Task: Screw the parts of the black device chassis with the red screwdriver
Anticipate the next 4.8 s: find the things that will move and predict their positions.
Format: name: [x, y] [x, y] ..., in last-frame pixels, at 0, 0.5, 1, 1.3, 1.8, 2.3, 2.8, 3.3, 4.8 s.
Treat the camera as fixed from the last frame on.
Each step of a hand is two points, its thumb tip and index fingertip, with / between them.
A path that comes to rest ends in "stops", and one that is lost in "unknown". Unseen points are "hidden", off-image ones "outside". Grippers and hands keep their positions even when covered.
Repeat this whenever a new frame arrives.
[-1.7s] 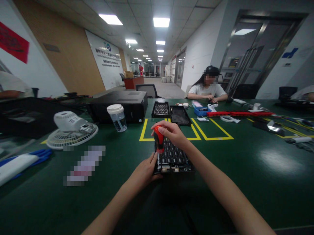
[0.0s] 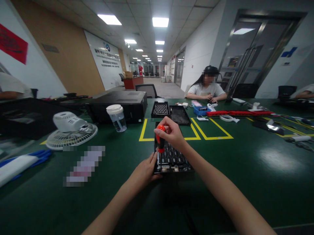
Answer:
right hand: [155, 132]/[161, 130] [154, 132]/[162, 130] [154, 130]/[163, 132] [152, 131]/[162, 133] [152, 131]/[158, 132] [154, 129]/[154, 131] [154, 129]/[157, 128] [163, 125]/[155, 130] [163, 128]/[160, 128]

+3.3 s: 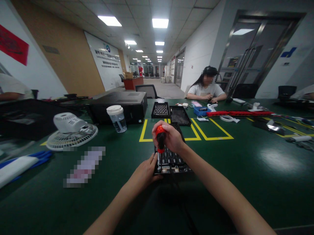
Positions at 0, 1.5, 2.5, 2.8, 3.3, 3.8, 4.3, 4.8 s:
right hand: [163, 126]/[155, 130] [163, 129]/[160, 129] [160, 130]/[164, 130] [159, 130]/[165, 130] [157, 130]/[164, 131] [156, 128]/[166, 130] [160, 125]/[169, 131] [161, 125]/[167, 128]

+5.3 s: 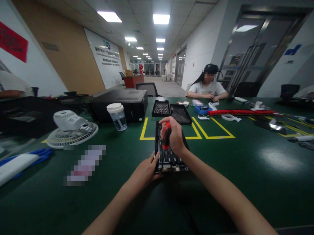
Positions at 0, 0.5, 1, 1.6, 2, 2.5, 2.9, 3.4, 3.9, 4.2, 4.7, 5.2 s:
right hand: [172, 119]/[161, 124] [163, 124]/[158, 130] [162, 127]/[158, 131] [161, 128]/[157, 132] [160, 127]/[158, 132] [158, 126]/[158, 130] [159, 124]/[160, 130] [162, 122]/[165, 130] [165, 121]/[170, 129] [165, 120]/[170, 128] [164, 122]/[168, 129] [159, 124]/[158, 127]

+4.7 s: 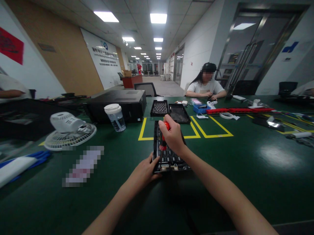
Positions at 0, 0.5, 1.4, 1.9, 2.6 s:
red and black screwdriver: [164, 140] [161, 140] [157, 143] stops
right hand: [160, 121]/[165, 129] [156, 123]/[155, 127] [158, 129]/[151, 135] [158, 131]/[150, 135] [158, 131]/[152, 133]

